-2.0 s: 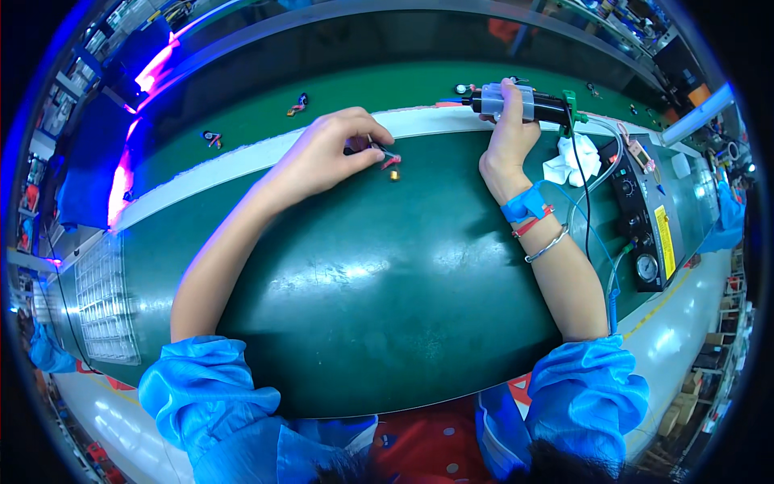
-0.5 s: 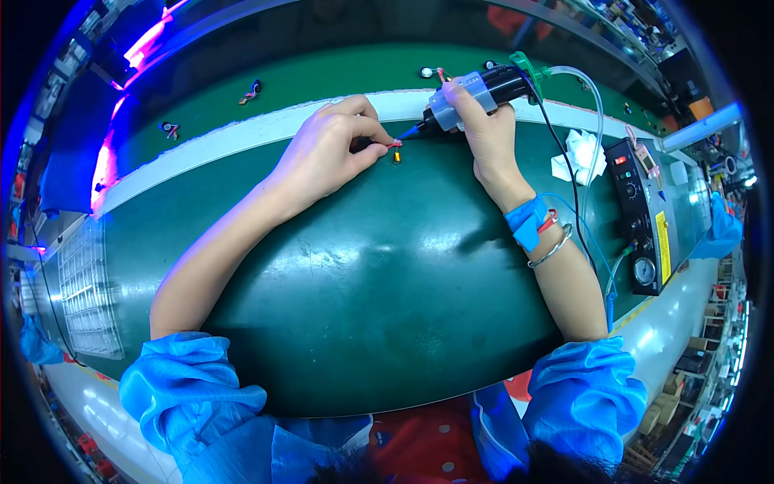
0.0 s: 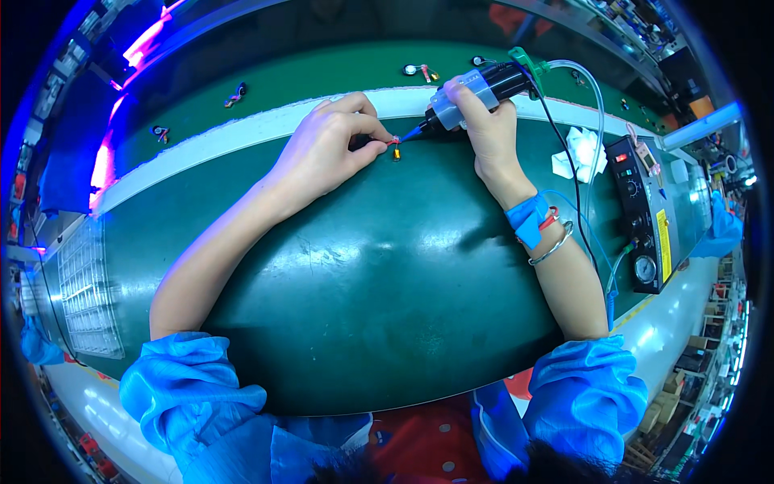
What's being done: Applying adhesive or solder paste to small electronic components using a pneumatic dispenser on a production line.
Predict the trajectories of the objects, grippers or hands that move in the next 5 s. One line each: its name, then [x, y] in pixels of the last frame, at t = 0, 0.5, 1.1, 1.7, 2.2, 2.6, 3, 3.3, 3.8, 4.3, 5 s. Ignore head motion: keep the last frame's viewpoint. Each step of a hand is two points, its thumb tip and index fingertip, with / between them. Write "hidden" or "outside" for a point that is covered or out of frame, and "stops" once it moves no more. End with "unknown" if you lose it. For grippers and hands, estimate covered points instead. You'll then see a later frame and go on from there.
black syringe dispenser with blue tip: [474, 96] [499, 90] [502, 90] [490, 94] [471, 94] [471, 95] [479, 94] [487, 91] [496, 92] [512, 95] [489, 94]
small wired component with gold battery: [393, 145] [351, 92] [156, 130] stops
small wired component with gold battery: [420, 71] [420, 71] [380, 67] [373, 144] [389, 146] [388, 148] [391, 146] [323, 70] [211, 98] stops
small wired component with gold battery: [479, 62] [479, 62] [479, 62] [479, 62] [479, 62] [479, 62] [479, 62] [479, 62] [386, 52] [392, 148] [387, 145]
left hand: [380, 148]/[382, 141] [344, 91]/[350, 73] [384, 72]/[371, 66] [368, 145]/[368, 132] [379, 148]/[382, 134] [378, 147]/[382, 134] [375, 142]/[380, 130] [310, 73]/[321, 56] [378, 55]/[377, 50] [373, 145]/[373, 130] [383, 153]/[381, 138]
right hand: [451, 88]/[451, 85] [489, 68]/[477, 65] [489, 67]/[478, 67] [471, 76]/[463, 74] [444, 86]/[442, 82] [446, 89]/[442, 85] [456, 78]/[453, 76] [470, 72]/[461, 72] [480, 72]/[471, 73] [500, 71]/[492, 70] [475, 77]/[467, 76]

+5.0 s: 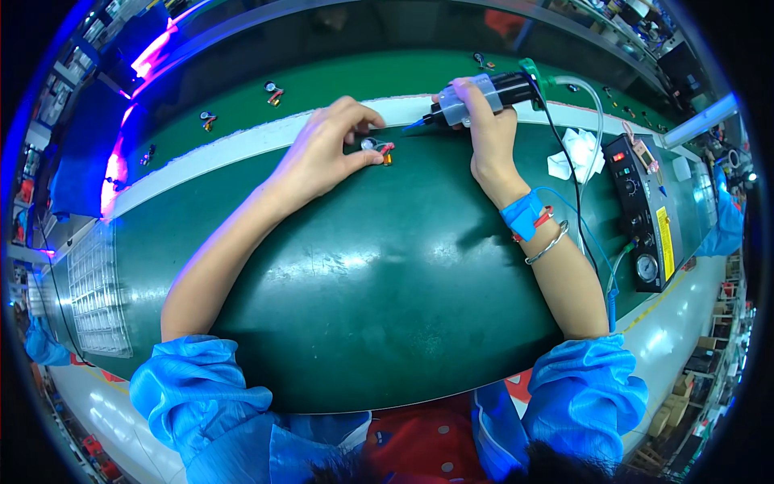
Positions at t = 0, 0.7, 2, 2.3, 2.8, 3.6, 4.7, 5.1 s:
black syringe dispenser with blue tip: [481, 98] [465, 97] [520, 99] [521, 96] [529, 95] [525, 92] [461, 104] [467, 96]
small wired component with gold battery: [379, 150] [385, 152] hidden [197, 122] stops
small wired component with gold battery: [483, 60] [483, 60] [483, 60] [437, 57] [401, 185] [375, 182] [394, 166] [393, 167]
left hand: [381, 158]/[379, 145] [383, 159]/[380, 149] [396, 36]/[397, 18] [425, 57]/[424, 55] [367, 174]/[373, 166] [365, 176]/[372, 176] [373, 168]/[362, 168] [373, 167]/[364, 166]
right hand: [467, 82]/[460, 82] [439, 91]/[439, 88] [508, 73]/[505, 77] [509, 72]/[508, 73] [519, 72]/[522, 74] [514, 71]/[515, 72] [436, 101]/[435, 96] [446, 86]/[442, 84]

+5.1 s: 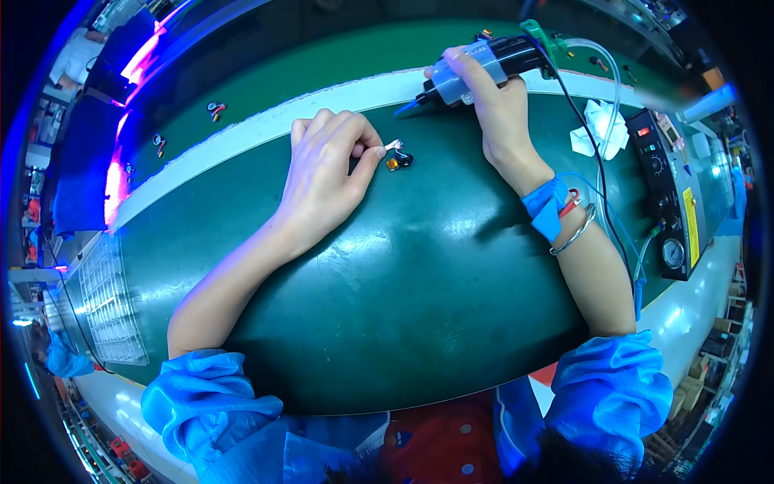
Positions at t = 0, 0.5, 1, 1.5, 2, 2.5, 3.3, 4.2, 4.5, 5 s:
black syringe dispenser with blue tip: [478, 69] [529, 66] [571, 73] [568, 69] [486, 74] [474, 76] [506, 69] [568, 71] [564, 68] [572, 70]
small wired component with gold battery: [398, 155] [158, 139] stops
small wired component with gold battery: [484, 36] [484, 36] [472, 35] [399, 160] [386, 142] [384, 148] [368, 126] [279, 82] stops
small wired component with gold battery: hidden hidden [543, 35] [543, 35] [543, 35] [543, 35] [543, 35] [471, 34] [468, 25] [437, 183]
left hand: [378, 153]/[368, 152] [284, 51]/[283, 49] [467, 46]/[458, 31] [403, 141]/[400, 142] [383, 139]/[383, 123] [384, 142]/[381, 127] [372, 119]/[368, 104] [457, 38]/[461, 27] [448, 26]/[450, 25] [415, 172]/[419, 144]
right hand: [452, 59]/[449, 57] [509, 41]/[502, 41] [567, 48]/[561, 53] [560, 45]/[566, 51] [463, 61]/[457, 63] [449, 72]/[446, 69] [488, 47]/[481, 49] [565, 45]/[559, 52] stops

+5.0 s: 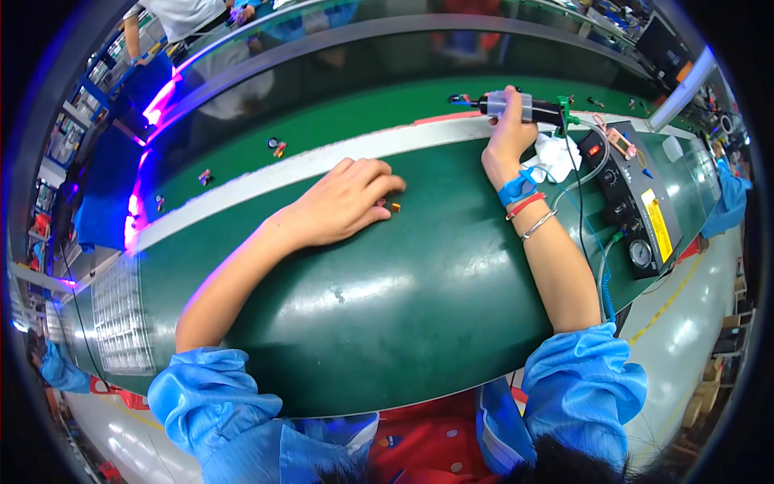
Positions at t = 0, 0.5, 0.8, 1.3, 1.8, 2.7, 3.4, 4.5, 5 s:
black syringe dispenser with blue tip: [520, 109] [444, 124] [426, 132] [422, 135] [422, 133] [476, 111] [485, 112] [427, 131] [428, 132]
small wired component with gold battery: [388, 206] [360, 204] [356, 202] [359, 203] [298, 191] [211, 177] stops
small wired component with gold battery: [460, 99] [460, 99] [460, 99] [460, 99] [460, 99] [460, 99] [384, 179] [373, 193] [371, 194]
left hand: [389, 210]/[391, 187] [362, 209]/[358, 197] [362, 206]/[360, 198] [364, 207]/[363, 200] unknown
right hand: [511, 87]/[512, 93] [430, 111]/[429, 112] [407, 126]/[406, 129] [401, 133]/[400, 131] [402, 133]/[400, 130] [460, 94]/[459, 98] [473, 94]/[472, 98] [406, 130]/[406, 125] [408, 132]/[407, 126]

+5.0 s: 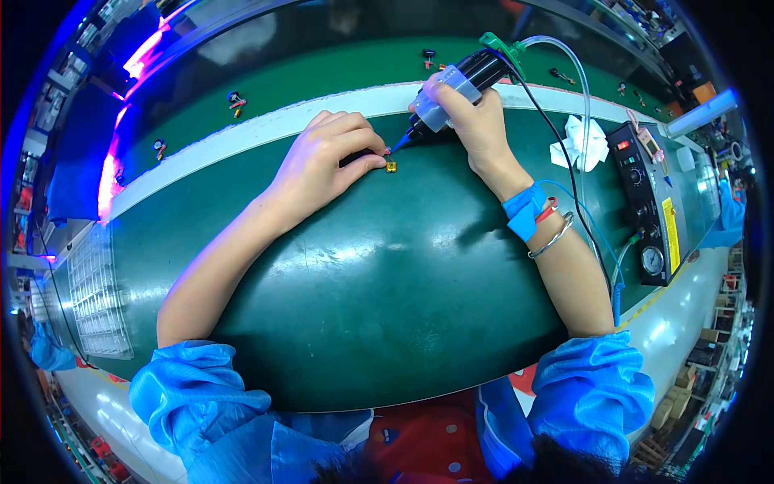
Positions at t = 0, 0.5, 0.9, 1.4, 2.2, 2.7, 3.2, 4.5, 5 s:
black syringe dispenser with blue tip: [455, 90] [487, 76] [487, 78] [504, 79] [516, 78] [516, 78] [462, 88] [486, 78] [488, 80]
small wired component with gold battery: [388, 157] [334, 88] [298, 62] [184, 115] stops
small wired component with gold battery: [429, 58] [429, 58] [429, 58] [393, 59] [382, 154] [382, 161] [394, 159] [322, 116] [322, 115]
left hand: [379, 164]/[376, 151] [340, 96]/[334, 77] [301, 58]/[299, 40] [381, 69]/[368, 62] [360, 150]/[348, 137] [374, 163]/[378, 152] [378, 163]/[367, 156] [294, 85]/[292, 81] [319, 122]/[331, 104]
right hand: [432, 85]/[429, 80] [471, 59]/[466, 62] [471, 59]/[467, 63] [491, 55]/[483, 59] [505, 57]/[500, 60] [503, 57]/[499, 60] [439, 82]/[435, 81] [469, 62]/[463, 65] [472, 61]/[465, 63]

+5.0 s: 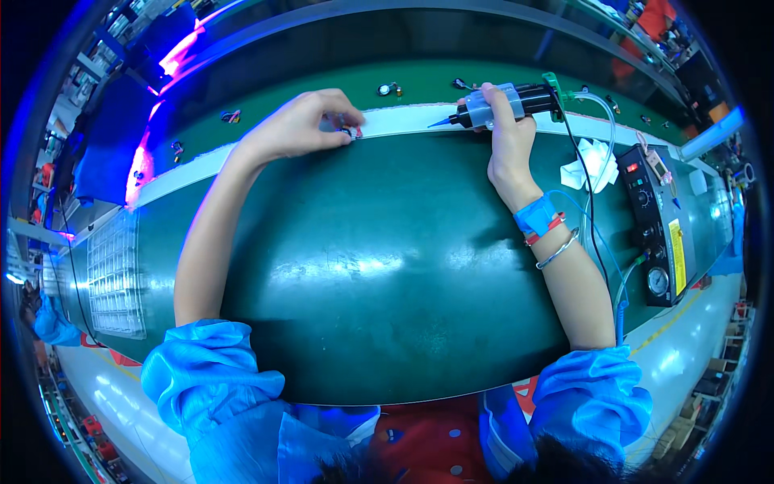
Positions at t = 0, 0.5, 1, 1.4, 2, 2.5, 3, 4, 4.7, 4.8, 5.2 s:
black syringe dispenser with blue tip: [503, 105] [503, 107] [503, 105] [503, 106] [478, 114] [474, 114] [478, 106] [502, 107] [479, 112] stops
small wired component with gold battery: [351, 131] [294, 93] [263, 109] [220, 135] stops
small wired component with gold battery: [389, 90] [389, 90] [374, 134] [383, 163] [398, 166] [398, 167] [394, 163] hidden [275, 116] stops
small wired component with gold battery: [463, 85] [463, 85] [463, 85] [463, 85] [463, 85] [463, 85] [463, 85] [360, 96] [396, 166] stops
left hand: [348, 137]/[360, 122] [312, 99]/[307, 84] [379, 120]/[373, 121] [379, 172]/[373, 153] [394, 170]/[390, 153] [395, 170]/[389, 154] [391, 168]/[387, 153] [362, 92]/[359, 93] [394, 173]/[391, 162] stops
right hand: [488, 88]/[483, 90] [487, 88]/[482, 91] [490, 87]/[486, 91] [486, 88]/[483, 91] [458, 102]/[453, 102] [452, 106]/[452, 104] [454, 99]/[453, 100] [484, 87]/[481, 89] [463, 99]/[460, 97] [458, 102]/[456, 99] [449, 107]/[450, 102]

